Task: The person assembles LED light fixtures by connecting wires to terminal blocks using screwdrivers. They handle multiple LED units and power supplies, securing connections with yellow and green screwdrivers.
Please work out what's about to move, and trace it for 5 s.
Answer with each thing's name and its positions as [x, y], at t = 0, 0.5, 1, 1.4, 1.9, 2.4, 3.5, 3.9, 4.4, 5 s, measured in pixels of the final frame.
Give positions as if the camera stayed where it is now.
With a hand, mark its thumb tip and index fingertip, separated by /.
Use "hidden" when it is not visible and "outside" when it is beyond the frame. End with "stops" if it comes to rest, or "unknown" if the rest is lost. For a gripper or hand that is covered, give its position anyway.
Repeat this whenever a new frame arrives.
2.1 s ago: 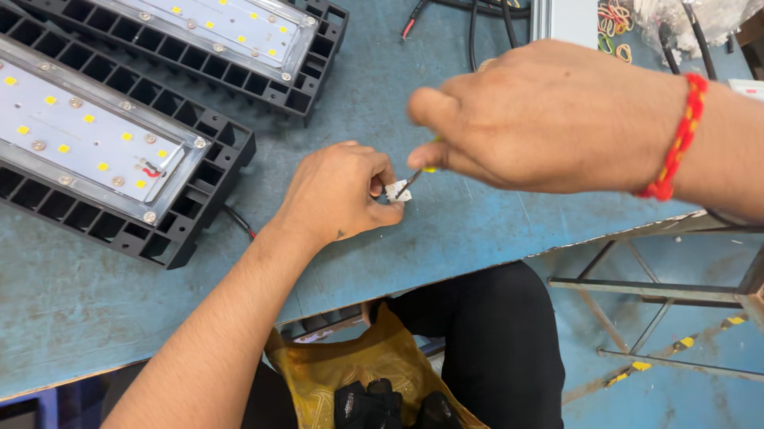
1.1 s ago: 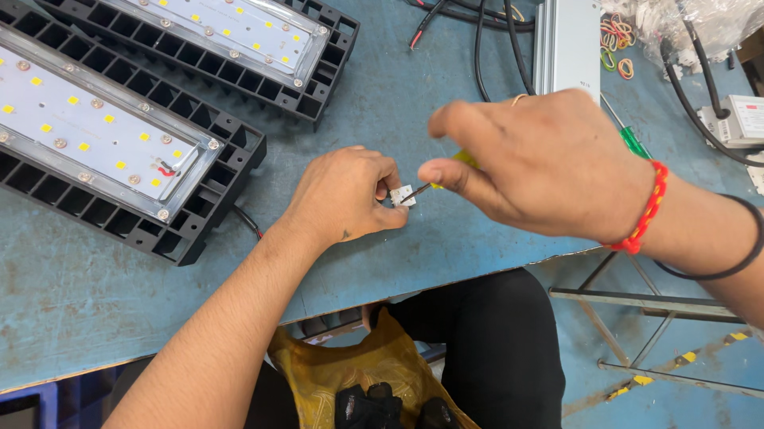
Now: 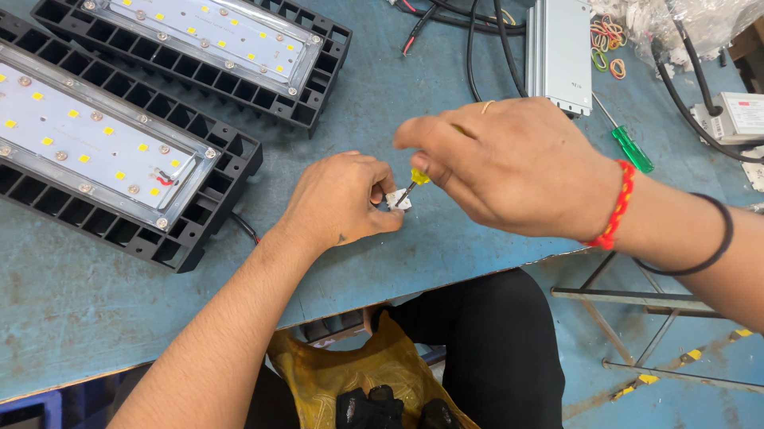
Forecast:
yellow-handled screwdriver: [419, 176] [425, 174] [428, 176] [432, 168] [446, 160] [442, 177] [430, 168] [430, 166] [453, 144] [442, 156]
right hand: [422, 170]/[411, 137] [422, 163]/[430, 136] [424, 164]/[423, 113] [448, 174]/[429, 152] [429, 167]/[418, 164] [446, 153]/[450, 141] [439, 159]/[435, 118] [439, 159]/[439, 108] [467, 135]/[485, 80] [450, 149]/[450, 99]

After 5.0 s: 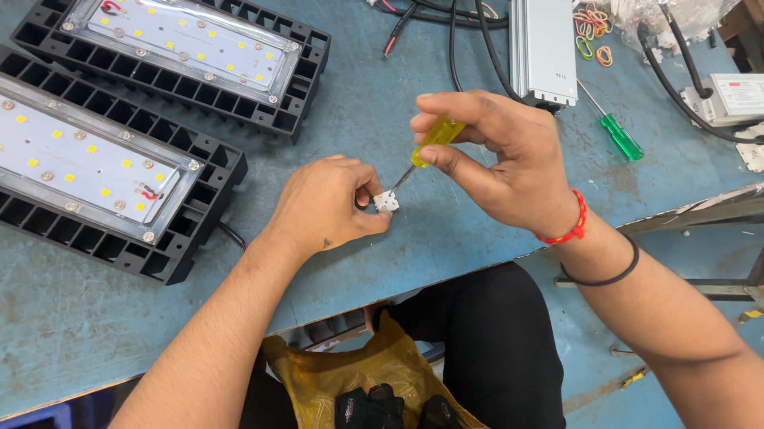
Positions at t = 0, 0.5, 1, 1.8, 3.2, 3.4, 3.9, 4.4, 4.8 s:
yellow-handled screwdriver: [421, 156] [417, 164] [412, 173] [411, 151] [411, 180] [411, 172] [412, 166] [422, 164] [426, 166]
right hand: [430, 149]/[423, 100] [428, 161]/[416, 129] [476, 102]/[451, 175] [375, 131]/[356, 148] [427, 178]/[447, 157] [410, 183]/[404, 162] [401, 179]/[418, 145] [418, 186]/[409, 150] [418, 185]/[423, 152]

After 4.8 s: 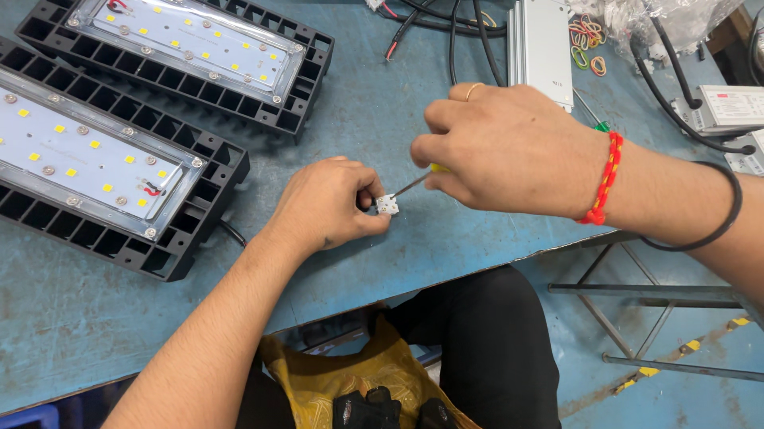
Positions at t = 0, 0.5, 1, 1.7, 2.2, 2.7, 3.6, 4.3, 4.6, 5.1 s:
yellow-handled screwdriver: [433, 170] [427, 175] [427, 175] [432, 170] [428, 173] [421, 182] [417, 169] [450, 167] [444, 170] [430, 178]
right hand: [425, 189]/[432, 157] [434, 173]/[418, 159] [429, 167]/[459, 156] [433, 189]/[424, 161] [430, 188]/[418, 170] [436, 192]/[429, 173] [437, 174]/[422, 134] [469, 163]/[484, 105] [459, 165]/[468, 105] [443, 177]/[446, 121]

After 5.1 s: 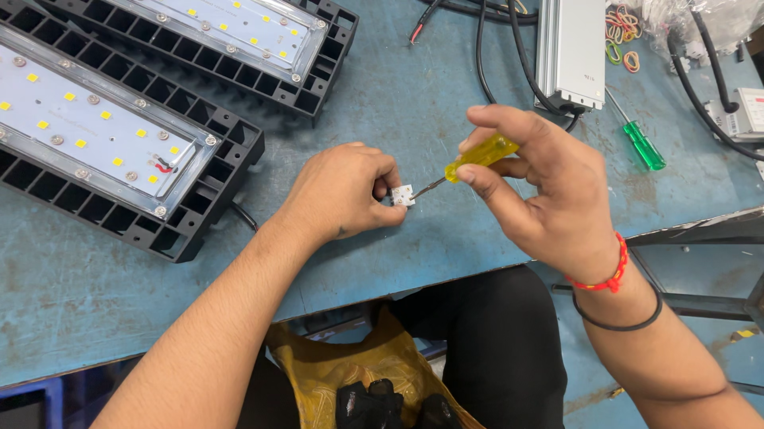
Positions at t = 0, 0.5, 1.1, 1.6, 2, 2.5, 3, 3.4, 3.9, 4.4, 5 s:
yellow-handled screwdriver: [455, 170] [455, 171] [448, 175] [451, 174] [438, 180] [447, 173] [455, 151] [443, 156] [437, 159] stops
right hand: [467, 171]/[475, 113] [465, 169]/[472, 111] [456, 168]/[470, 114] [524, 126]/[490, 145] [532, 92]/[493, 161] [468, 113]/[446, 119] [459, 94]/[445, 71] [436, 101]/[426, 110] [442, 164]/[433, 141] [426, 165]/[415, 139] [456, 137]/[452, 111]

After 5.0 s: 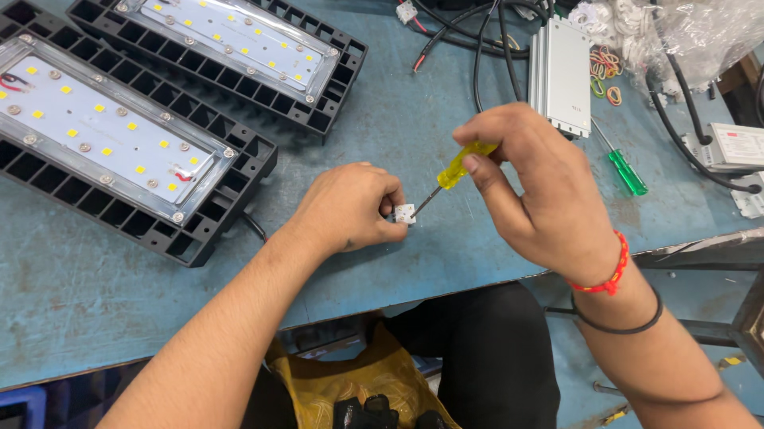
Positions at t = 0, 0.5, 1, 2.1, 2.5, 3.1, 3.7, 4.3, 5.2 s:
yellow-handled screwdriver: [450, 176] [460, 188] [467, 190] [473, 186] [475, 185] [475, 185] [478, 192] stops
right hand: [468, 157]/[466, 133] [489, 170]/[501, 145] [496, 184]/[530, 157] [502, 177]/[532, 144] [509, 176]/[535, 138] [501, 177]/[535, 136] [501, 175]/[529, 151] [503, 183]/[544, 162] [496, 183]/[533, 167]

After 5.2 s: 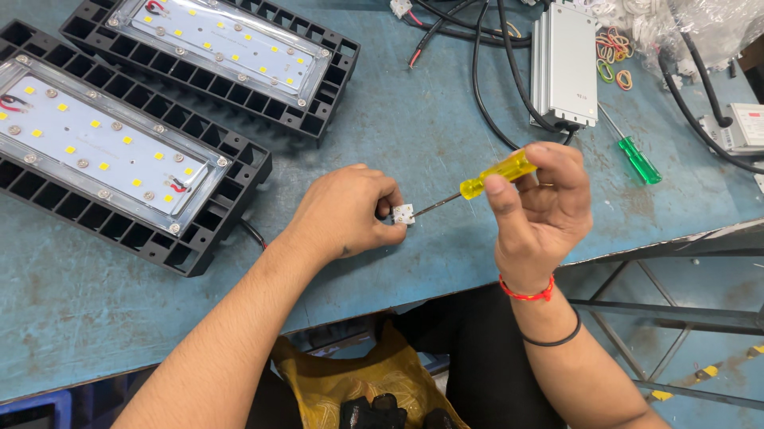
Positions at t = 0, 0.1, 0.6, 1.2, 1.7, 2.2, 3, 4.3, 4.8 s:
yellow-handled screwdriver: [473, 187] [473, 189] [471, 186] [486, 178] [496, 166] [546, 165] [496, 175] stops
small white terminal block: [402, 214] [402, 214] [404, 214] [406, 213] [410, 214] [426, 204] [426, 204] [443, 187] [444, 189]
black LED light module: [95, 142] [95, 142] [95, 142] [95, 142] [95, 142] [95, 142] [84, 93] [184, 105] [207, 120]
left hand: [399, 230]/[389, 214] [399, 229]/[389, 215] [399, 230]/[390, 214] [399, 230]/[392, 214] [412, 237]/[393, 213] [373, 210]/[366, 183] [264, 245]/[273, 199] [354, 176]/[347, 166] [399, 180]/[381, 187]
right hand: [492, 178]/[529, 160] [491, 181]/[533, 166] [480, 180]/[522, 154] [509, 169]/[552, 135] [529, 151]/[567, 115] [589, 159]/[620, 145] [578, 190]/[603, 179] [461, 204]/[440, 168] [450, 206]/[447, 179]

